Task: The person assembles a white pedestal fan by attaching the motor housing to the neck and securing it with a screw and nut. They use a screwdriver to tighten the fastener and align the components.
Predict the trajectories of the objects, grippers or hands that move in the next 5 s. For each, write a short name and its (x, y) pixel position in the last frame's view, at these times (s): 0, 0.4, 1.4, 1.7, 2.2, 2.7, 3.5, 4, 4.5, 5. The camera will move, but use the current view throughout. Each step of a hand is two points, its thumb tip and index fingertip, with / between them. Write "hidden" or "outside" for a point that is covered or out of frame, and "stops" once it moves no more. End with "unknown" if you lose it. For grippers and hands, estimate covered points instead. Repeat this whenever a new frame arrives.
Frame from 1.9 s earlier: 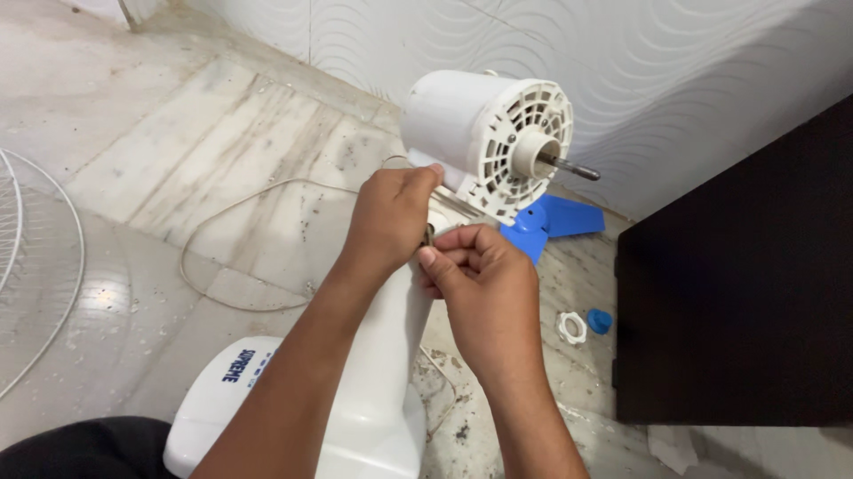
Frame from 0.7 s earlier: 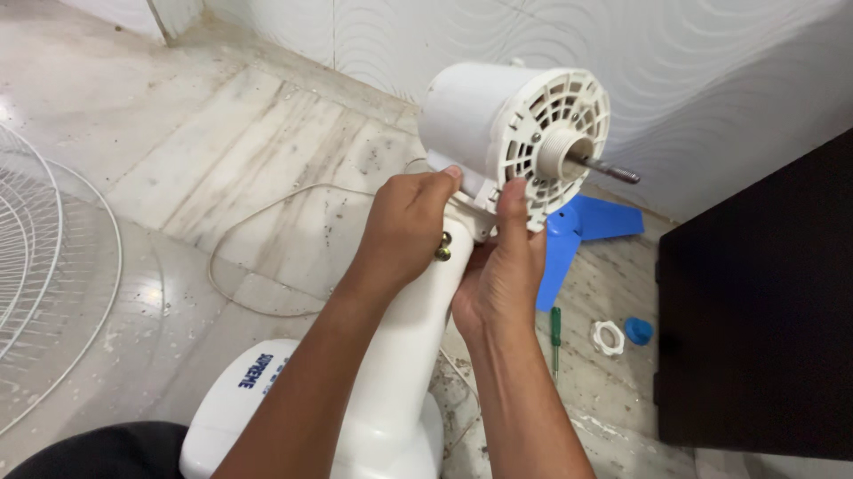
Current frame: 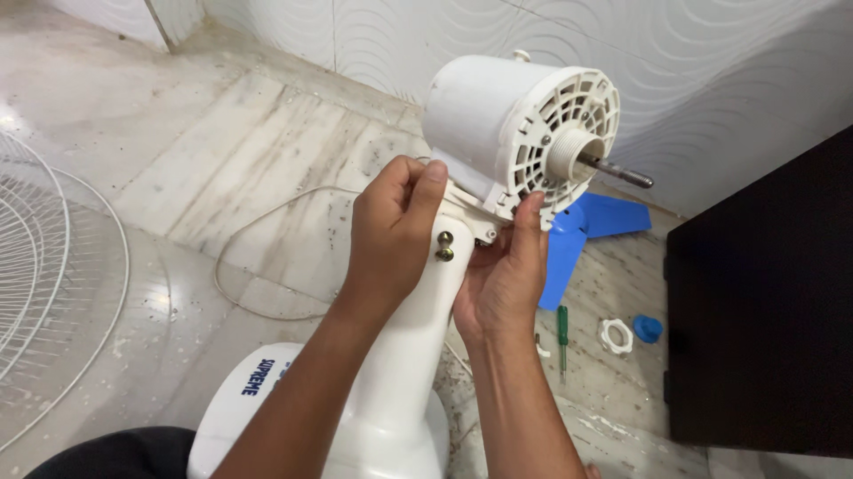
white fan motor housing: (517, 130) (501, 122) (476, 124) (460, 113) (464, 110) (440, 122) (440, 106) (443, 99) (435, 91) (438, 97)
white wing knob screw: (542, 349) (542, 349) hidden hidden hidden (546, 357) (450, 261) (420, 262) (429, 251) (424, 252)
left hand: (442, 166)/(440, 194) (447, 269)/(423, 209) (427, 177)/(398, 158) (432, 163)/(465, 195) (441, 171)/(459, 211) (419, 168)/(441, 199) (415, 161)/(442, 192) (420, 161)/(443, 200) (415, 156)/(436, 195) (421, 158)/(445, 191)
right hand: (541, 195)/(505, 168) (536, 191)/(498, 167) (523, 188)/(485, 156) (523, 182)/(477, 155) (526, 179)/(472, 161) (552, 348)/(558, 334) (448, 269)/(453, 239) (421, 256)/(450, 239) (420, 309)/(447, 274) (399, 318)/(436, 316)

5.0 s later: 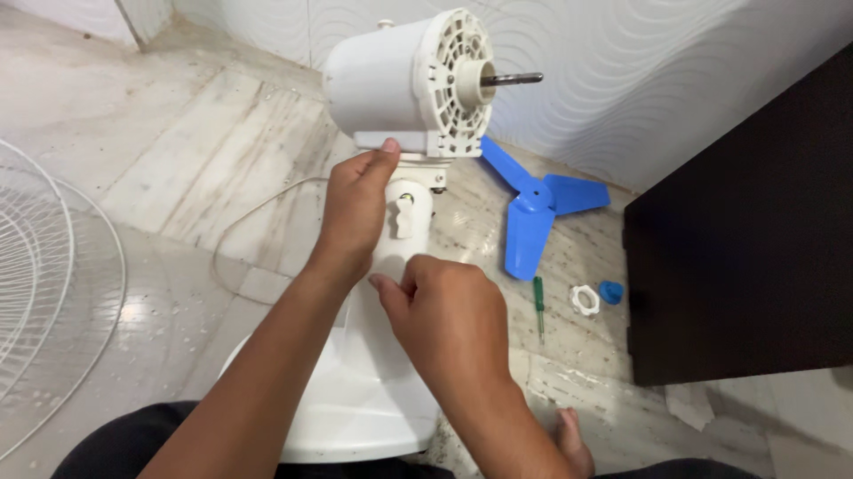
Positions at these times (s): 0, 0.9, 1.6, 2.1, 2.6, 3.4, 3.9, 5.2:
white fan motor housing: (407, 84) (410, 86) (412, 100) (419, 132) (425, 133) (434, 109) (442, 101) (442, 101)
white wing knob screw: (404, 220) (405, 216) (404, 209) (410, 226) (409, 218) (408, 230) (411, 226) (413, 235)
left hand: (395, 138)/(418, 167) (393, 145)/(414, 173) (395, 145)/(420, 168) (397, 155)/(421, 175) (399, 153)/(416, 181) (402, 160)/(418, 184) (408, 165)/(419, 193) (407, 159)/(426, 180)
right hand: (385, 279)/(418, 276) (400, 236)/(419, 224) (398, 232)/(425, 231) (411, 242)/(420, 224) (419, 254)/(393, 228) (409, 249)/(409, 217) (402, 231)/(417, 210) (402, 254)/(411, 223)

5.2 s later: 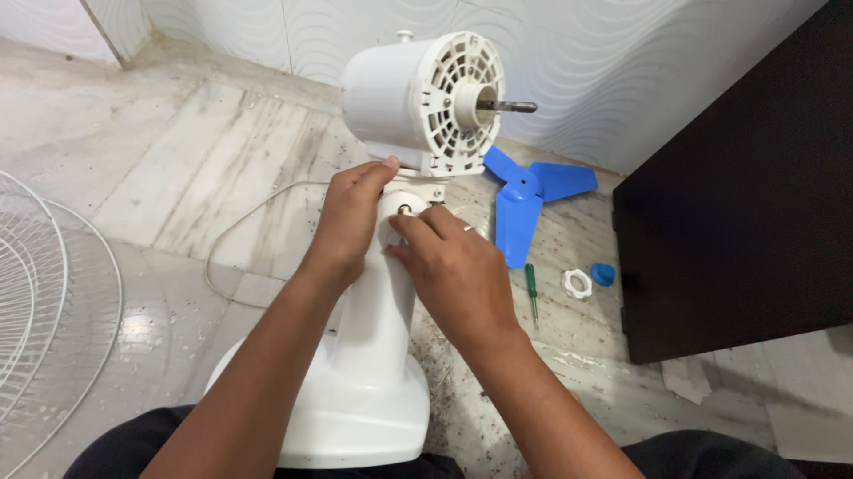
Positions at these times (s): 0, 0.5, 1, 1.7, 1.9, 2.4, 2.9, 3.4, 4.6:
left hand: (390, 160)/(410, 179) (391, 163)/(408, 187) (389, 165)/(411, 184) (388, 166)/(409, 185) (390, 164)/(409, 185) (390, 167)/(409, 192) (390, 166)/(410, 189) (385, 168)/(389, 201) (383, 166)/(399, 192)
right hand: (392, 254)/(398, 223) (391, 227)/(416, 234) (406, 227)/(398, 212) (400, 245)/(394, 219) (402, 247)/(388, 222) (396, 220)/(420, 223) (393, 214)/(417, 224) (394, 218)/(400, 213) (379, 235)/(401, 228)

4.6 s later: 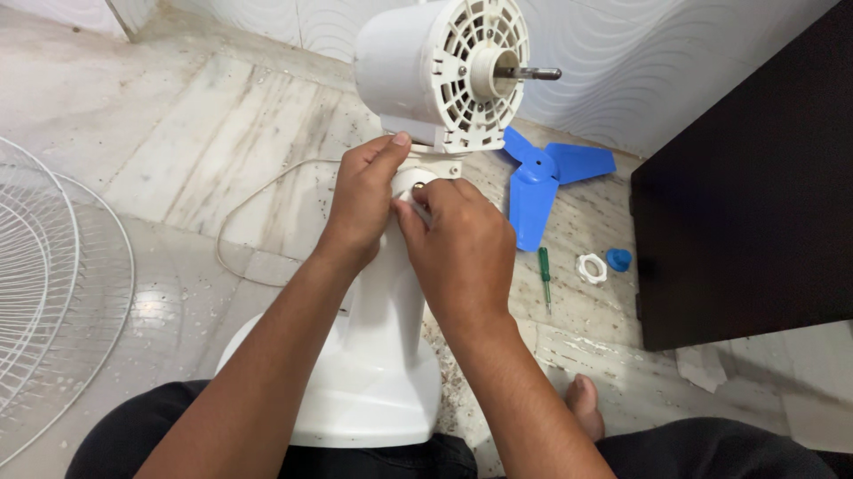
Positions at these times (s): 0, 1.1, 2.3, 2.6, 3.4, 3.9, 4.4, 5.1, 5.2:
right hand: (397, 204)/(420, 198) (408, 231)/(407, 184) (402, 204)/(421, 184) (418, 228)/(394, 185) (420, 228)/(406, 188) (405, 222)/(427, 203) (399, 208)/(426, 184) (399, 216)/(425, 231) (396, 228)/(426, 236)

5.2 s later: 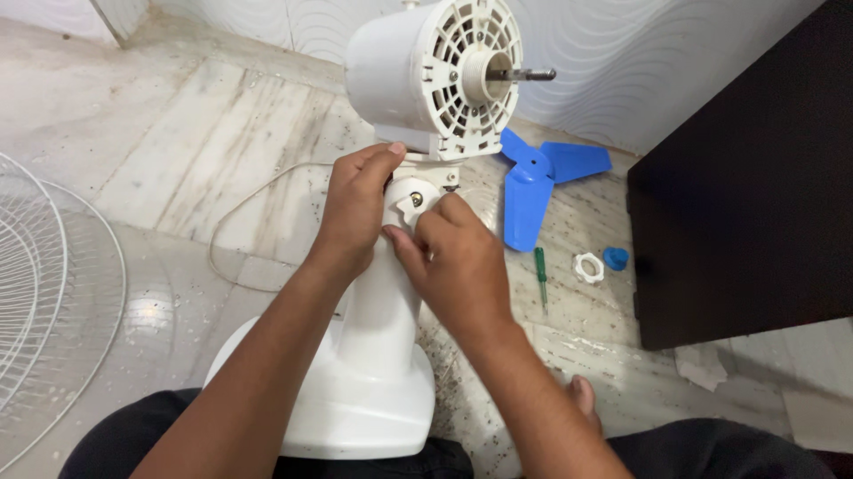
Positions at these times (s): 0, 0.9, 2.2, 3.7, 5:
white fan motor housing: (431, 77) (434, 76) (435, 149) (438, 163) (439, 168)
white fan stand with base: (373, 335) (372, 330) (429, 329) (460, 353) (459, 361)
white wing knob screw: (408, 213) (412, 217) hidden (422, 302) (420, 304)
left hand: (395, 148)/(416, 169) (400, 149)/(430, 160) (467, 271)/(450, 215) (454, 295)/(433, 287) (447, 297)/(437, 292)
right hand: (389, 237)/(420, 244) (470, 113)/(463, 112) (521, 233)/(521, 167) (527, 253)/(501, 194) (518, 262)/(502, 197)

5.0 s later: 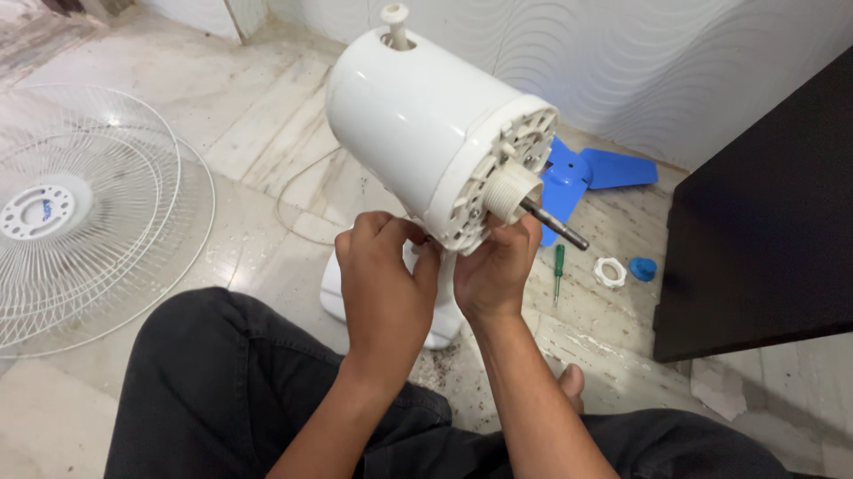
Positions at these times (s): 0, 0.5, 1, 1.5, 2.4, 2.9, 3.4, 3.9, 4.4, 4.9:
white fan motor housing: (437, 136) (433, 133) (420, 156) (399, 165) (276, 202) (310, 196) (318, 204) (320, 208) (311, 197) (286, 218)
white fan stand with base: (435, 303) (436, 303) (379, 256) (435, 281) (492, 219) (510, 231) (510, 233) (513, 234) (531, 244) (511, 241)
white wing knob screw: (411, 253) (412, 246) hidden hidden hidden hidden hidden hidden hidden (379, 252)
left hand: (432, 247)/(424, 242) (429, 245)/(417, 238) (435, 238)/(428, 236) (332, 195)/(384, 180) (232, 110)/(336, 120) (253, 95)/(342, 111) (280, 118)/(357, 136) (280, 122)/(358, 139) (280, 140)/(357, 151) (275, 219)/(348, 227)
right hand: (498, 225)/(494, 168) (494, 218)/(494, 168) (557, 208)/(511, 166) (501, 202)/(482, 177) (402, 268)/(404, 207) (420, 264)/(429, 212) (422, 259)/(434, 214) (425, 258)/(437, 215) (428, 278)/(430, 221) (411, 260)/(402, 231)

